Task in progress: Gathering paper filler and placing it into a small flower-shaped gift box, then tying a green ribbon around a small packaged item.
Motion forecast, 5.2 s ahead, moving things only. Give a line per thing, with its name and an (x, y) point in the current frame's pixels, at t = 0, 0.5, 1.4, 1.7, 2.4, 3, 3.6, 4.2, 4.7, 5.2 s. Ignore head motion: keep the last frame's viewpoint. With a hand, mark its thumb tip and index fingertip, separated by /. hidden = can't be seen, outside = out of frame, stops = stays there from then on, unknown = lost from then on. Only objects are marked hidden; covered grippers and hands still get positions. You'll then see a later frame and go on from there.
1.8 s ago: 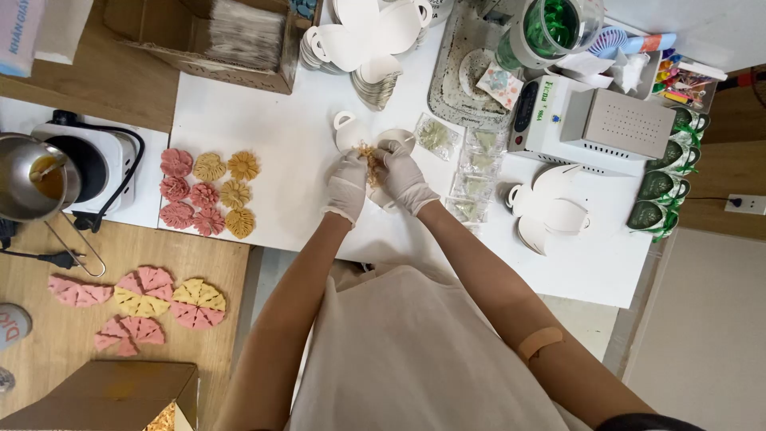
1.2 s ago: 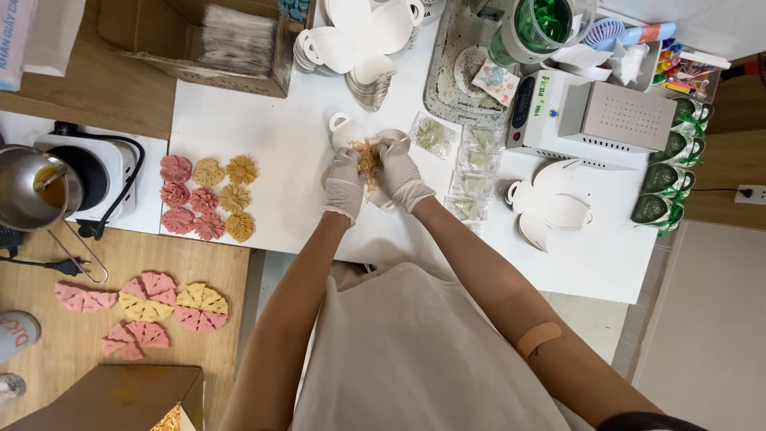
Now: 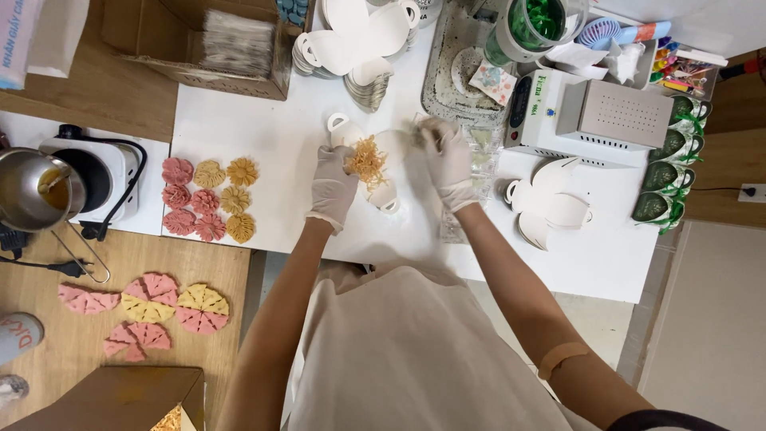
clear packet with pale green item: (430, 129) (427, 134) (366, 166) (368, 165) (361, 163) (371, 159) (380, 156) stops
left hand: (354, 174)/(352, 152) (327, 208)/(296, 197) (337, 196)/(312, 189) (336, 200)/(311, 193) (329, 242)/(299, 234) (236, 415)/(221, 404) outside outside outside outside
right hand: (422, 135)/(425, 125) (424, 152)/(444, 124) (366, 189)/(354, 159) (381, 188)/(363, 159) (372, 187)/(359, 172) (271, 300)/(260, 289) outside outside outside outside

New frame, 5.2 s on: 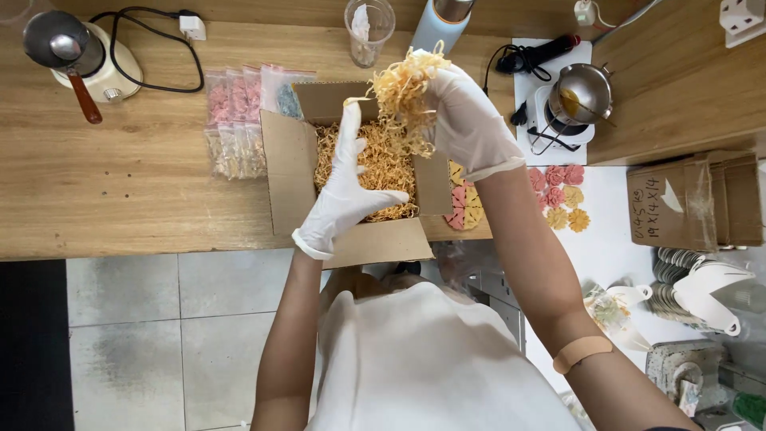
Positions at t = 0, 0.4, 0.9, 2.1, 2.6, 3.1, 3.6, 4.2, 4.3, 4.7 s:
green and white flower-shaped gift box: (616, 312) (616, 312) (616, 312) (616, 312) (616, 312) (616, 312) (647, 343) (685, 363) (703, 370) (712, 375)
large clump of shredded paper filler: (405, 93) (512, 92) (698, 309) (723, 380) (711, 367) (712, 368) (736, 379) (733, 381) (745, 385) (718, 375)
left hand: (404, 202)/(351, 104) (467, 196)/(417, 85) (695, 328)/(711, 300) (734, 358)/(745, 343) (718, 358)/(723, 349) (722, 361)/(723, 358) (754, 366)/outside (731, 375)/(741, 370) (752, 367)/(761, 357) (697, 340)/(689, 333)
right hand: (415, 80)/(407, 65) (544, 71)/(521, 66) (722, 330)/(725, 310) (752, 402)/(755, 396) (730, 381)/(739, 381) (739, 381)/(746, 369) (750, 399)/outside outside outside outside/(724, 429)

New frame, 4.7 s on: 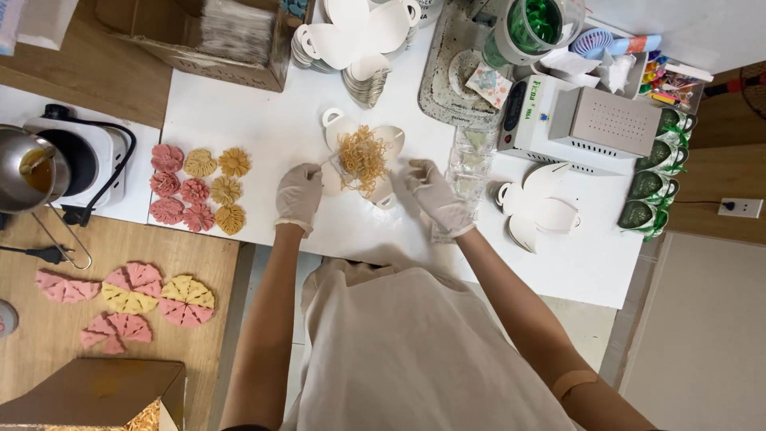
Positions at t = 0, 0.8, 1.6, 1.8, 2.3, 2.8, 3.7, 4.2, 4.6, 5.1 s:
green and white flower-shaped gift box: (360, 159) (370, 173) stops
large clump of shredded paper filler: (361, 153) (369, 166) (368, 169) (369, 171) (371, 170) (369, 167) (367, 165) (368, 160) (370, 161) (372, 167)
left hand: (319, 172)/(316, 170) (347, 177)/(346, 166) (346, 164)/(345, 159) (349, 171)/(347, 165) (362, 197)/(362, 139) (359, 178)/(362, 166) (359, 179)/(356, 164) (363, 180)/(365, 175) (361, 186)/(363, 175) (336, 177)/(293, 177)
right hand: (414, 180)/(413, 165) (398, 187)/(402, 142) (398, 182)/(400, 169) (393, 178)/(396, 169) (383, 183)/(384, 172) (373, 183)/(373, 168) (372, 177)/(375, 160) (378, 176)/(378, 167) (377, 183)/(380, 171) (412, 167)/(427, 146)

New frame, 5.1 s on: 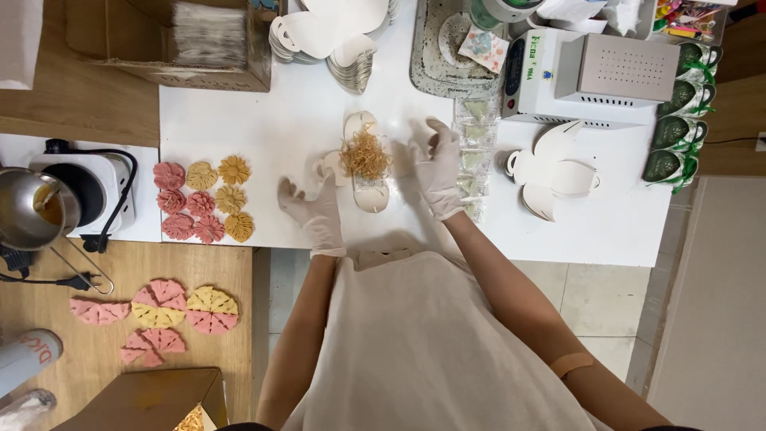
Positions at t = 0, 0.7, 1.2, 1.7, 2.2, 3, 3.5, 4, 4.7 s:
large clump of shredded paper filler: (364, 156) (356, 161) (355, 165) (360, 159) (371, 159) (370, 153) (373, 146) (370, 138) (371, 134)
left hand: (328, 171)/(285, 177) (331, 182)/(309, 186) (323, 178)/(326, 180) (326, 182)/(329, 186) (362, 169)/(306, 171) (363, 170)/(346, 150) (378, 186)/(364, 138) (378, 181)/(369, 148) (372, 177)/(367, 143)
right hand: (405, 150)/(419, 125) (373, 160)/(341, 146) (349, 160)/(357, 148) (370, 171)/(359, 140) (416, 153)/(446, 133) (379, 174)/(392, 146) (382, 179)/(388, 145) (381, 164)/(384, 159) (380, 164)/(380, 162)

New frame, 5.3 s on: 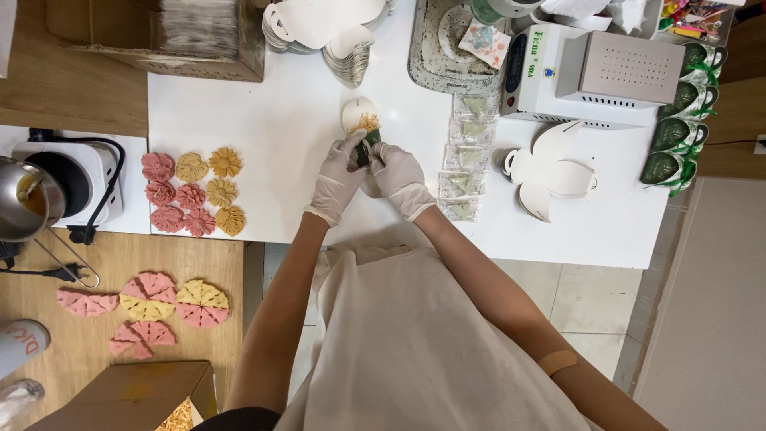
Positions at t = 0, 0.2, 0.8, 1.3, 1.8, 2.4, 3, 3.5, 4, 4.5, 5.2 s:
large clump of shredded paper filler: (367, 123) (367, 123) (361, 142) (355, 157) (354, 156) (350, 155) (357, 158) (352, 152) (353, 153) hidden hidden
left hand: (367, 169)/(364, 132) (366, 168)/(363, 129) (367, 164)/(363, 158) (359, 185)/(342, 118) (356, 173)/(345, 133) (363, 189)/(342, 133) (365, 180)/(353, 150) (363, 177)/(321, 121) (359, 174)/(348, 126) (361, 171)/(351, 131) (373, 172)/(364, 136)
right hand: (371, 159)/(373, 153) (371, 158)/(371, 153) (381, 162)/(380, 153) stops

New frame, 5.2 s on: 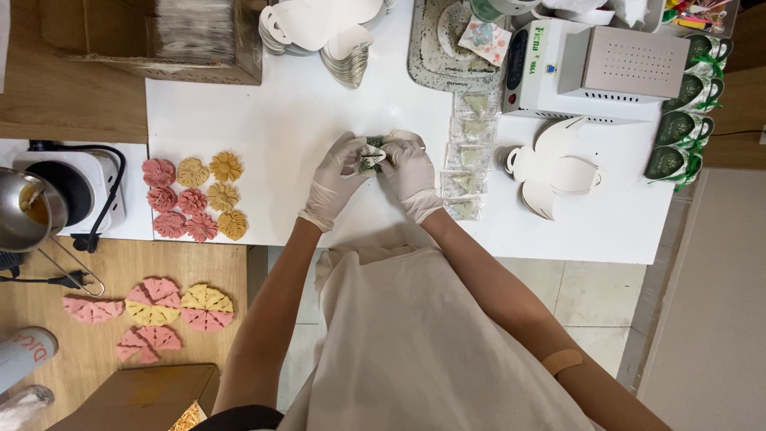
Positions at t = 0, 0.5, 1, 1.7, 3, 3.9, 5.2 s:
left hand: (372, 176)/(362, 141) (378, 162)/(376, 153) (378, 165)/(363, 131) (325, 180)/(306, 161) (364, 163)/(367, 160) (372, 185)/(348, 168) (358, 162)/(356, 149)
right hand: (384, 165)/(385, 148) (393, 158)/(396, 145) (402, 158)/(402, 140) (383, 153)/(381, 145) (389, 156)/(390, 146) stops

